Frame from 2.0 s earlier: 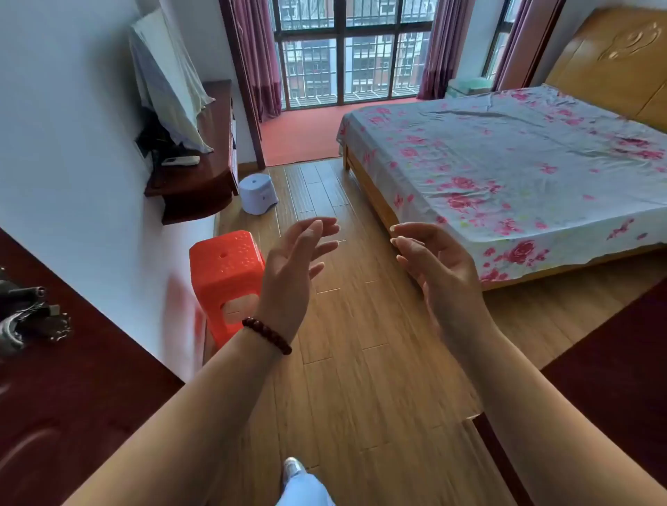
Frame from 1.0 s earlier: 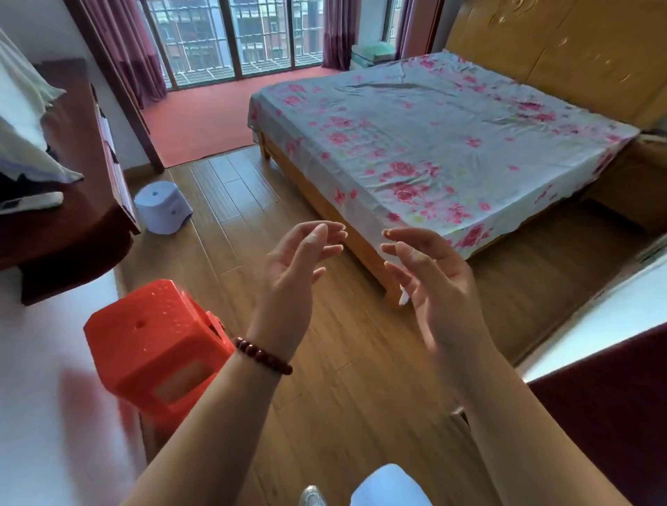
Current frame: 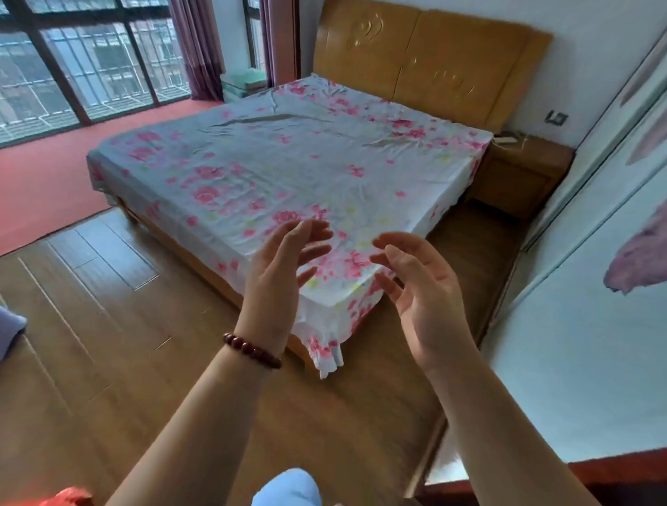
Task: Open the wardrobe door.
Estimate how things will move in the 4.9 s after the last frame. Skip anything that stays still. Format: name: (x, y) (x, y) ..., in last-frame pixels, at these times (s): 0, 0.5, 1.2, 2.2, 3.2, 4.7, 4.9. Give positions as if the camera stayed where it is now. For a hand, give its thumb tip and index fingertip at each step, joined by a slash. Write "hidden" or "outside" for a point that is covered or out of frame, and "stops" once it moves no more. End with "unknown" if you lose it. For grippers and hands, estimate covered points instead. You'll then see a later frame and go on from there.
left hand: (303, 224)/(329, 227) (388, 142)/(405, 148) (436, 114)/(450, 116) (539, 85)/(548, 89) (576, 57)/(584, 58) (588, 42)/(592, 46) (587, 43)/(592, 46)
right hand: (384, 248)/(375, 240) (444, 166)/(436, 160) (476, 130)/(472, 124) (567, 93)/(564, 89) (598, 62)/(595, 60) (602, 45)/(600, 44) (603, 46)/(601, 45)

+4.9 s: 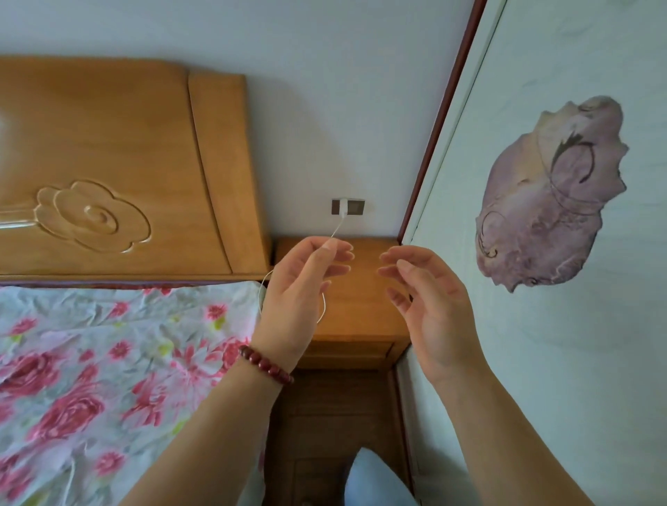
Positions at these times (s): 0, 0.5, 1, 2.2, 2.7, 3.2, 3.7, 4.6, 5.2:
white sliding wardrobe door with purple decal: (550, 196) (550, 196) (550, 196) (550, 196) (550, 196) (550, 196) (550, 196) (548, 202) (585, 247)
left hand: (328, 241)/(353, 250) (357, 138)/(376, 143) (403, 94)/(418, 104) (518, 127)/(534, 125) (546, 143)/(581, 131) (548, 156)/(588, 148) (541, 132)/(577, 110) (532, 146)/(581, 102) (547, 174)/(619, 142)
right hand: (400, 263)/(388, 253) (406, 149)/(397, 142) (438, 118)/(435, 110) (534, 169)/(537, 150) (557, 182)/(584, 147) (551, 177)/(602, 152) (543, 166)/(573, 136) (571, 160)/(581, 147) (613, 207)/(637, 192)

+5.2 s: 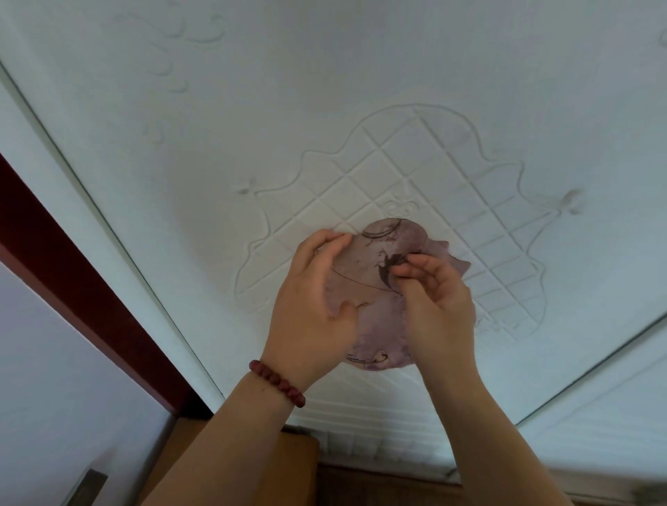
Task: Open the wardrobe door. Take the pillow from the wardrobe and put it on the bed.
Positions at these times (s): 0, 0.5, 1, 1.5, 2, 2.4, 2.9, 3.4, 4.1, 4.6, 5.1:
white sliding wardrobe door with purple decal: (384, 294) (490, 307) (533, 324) (526, 319) (546, 317) (619, 323) outside outside outside outside outside
left hand: (349, 301)/(352, 237) (412, 320)/(445, 261) (345, 317)/(346, 259) (332, 294)/(326, 217) (361, 294)/(358, 220) (413, 293)/(425, 225) (437, 319)/(471, 243) (402, 315)/(401, 232) (455, 319)/(465, 241) (527, 333)/(559, 254) (549, 337)/(582, 257)
right hand: (401, 275)/(401, 256) (434, 296)/(447, 257) (369, 302)/(376, 250) (353, 297)/(365, 243) (373, 289)/(379, 237) (427, 293)/(434, 241) (468, 301)/(476, 254) (441, 297)/(453, 250) (478, 300)/(490, 258) (562, 311)/(580, 265) (587, 311)/(606, 270)

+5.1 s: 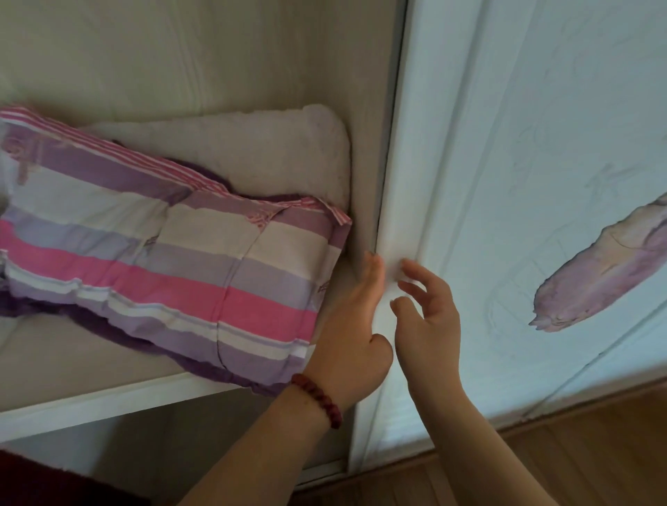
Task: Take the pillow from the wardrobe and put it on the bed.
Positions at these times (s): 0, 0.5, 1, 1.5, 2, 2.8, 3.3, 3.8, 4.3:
white sliding wardrobe door with purple decal: (607, 266) (406, 330) stops
left hand: (376, 332)/(383, 253) (370, 346)/(371, 275) (258, 402)/(249, 333) (170, 410)/(157, 357) (129, 336)/(111, 296) (167, 262)/(159, 236) (183, 234)/(181, 216) (190, 244)/(173, 226) (184, 249)/(180, 239)
right hand: (400, 299)/(404, 259) (376, 302)/(384, 271) (260, 355)/(263, 326) (183, 374)/(189, 350) (155, 309)/(149, 290) (178, 242)/(175, 229) (192, 222)/(192, 205) (191, 239)/(196, 214) (192, 251)/(196, 216)

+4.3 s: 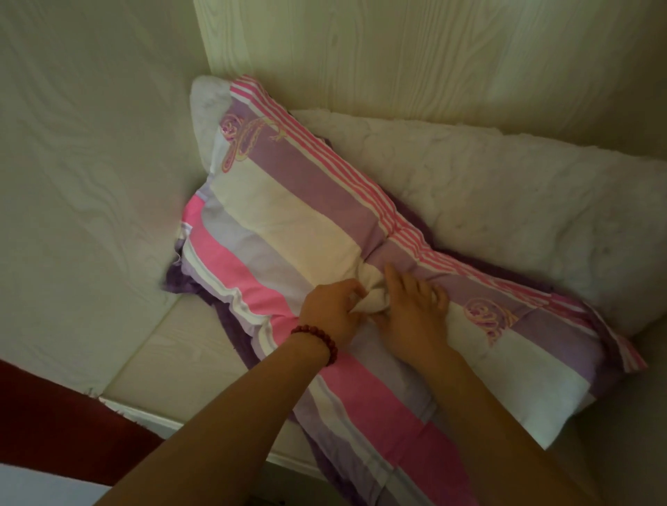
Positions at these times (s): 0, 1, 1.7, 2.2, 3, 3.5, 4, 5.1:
pink, purple and white striped pillow: (365, 308) (366, 300) (370, 319) (377, 328) outside outside outside hidden
left hand: (367, 311)/(364, 292) (368, 269)/(393, 240) (358, 304)/(362, 292) (372, 281)/(365, 274) (379, 461)/(339, 332) outside outside unknown
right hand: (372, 312)/(389, 264) (376, 279)/(424, 252) (401, 305)/(409, 297) (422, 310)/(432, 310) (430, 428)/(460, 456) outside outside unknown

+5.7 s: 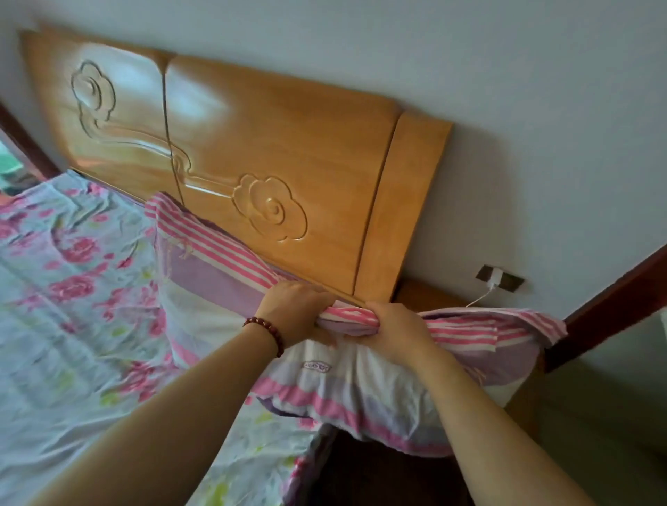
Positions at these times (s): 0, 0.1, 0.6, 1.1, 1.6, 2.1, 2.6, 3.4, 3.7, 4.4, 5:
pink, purple and white striped pillow: (328, 360) (316, 354) (265, 330) (209, 322) (159, 316) (191, 347) (198, 361) (230, 399) stops
left hand: (337, 347)/(325, 311) (314, 339)/(306, 302) (235, 296)/(233, 289) (153, 288)/(170, 285) (104, 298)/(124, 288) (131, 341)/(147, 335) (138, 370)/(147, 358) (155, 368)/(156, 361) (166, 367)/(168, 362) (183, 386)/(185, 372) (200, 374)/(184, 357)
right hand: (341, 334)/(355, 320) (324, 325)/(335, 312) (254, 300)/(265, 291) (202, 279)/(200, 277) (157, 276)/(149, 271) (191, 312)/(189, 312) (200, 333)/(198, 325) (197, 339)/(194, 341) (198, 343)/(195, 345) (210, 353)/(210, 346) (215, 355)/(216, 338)

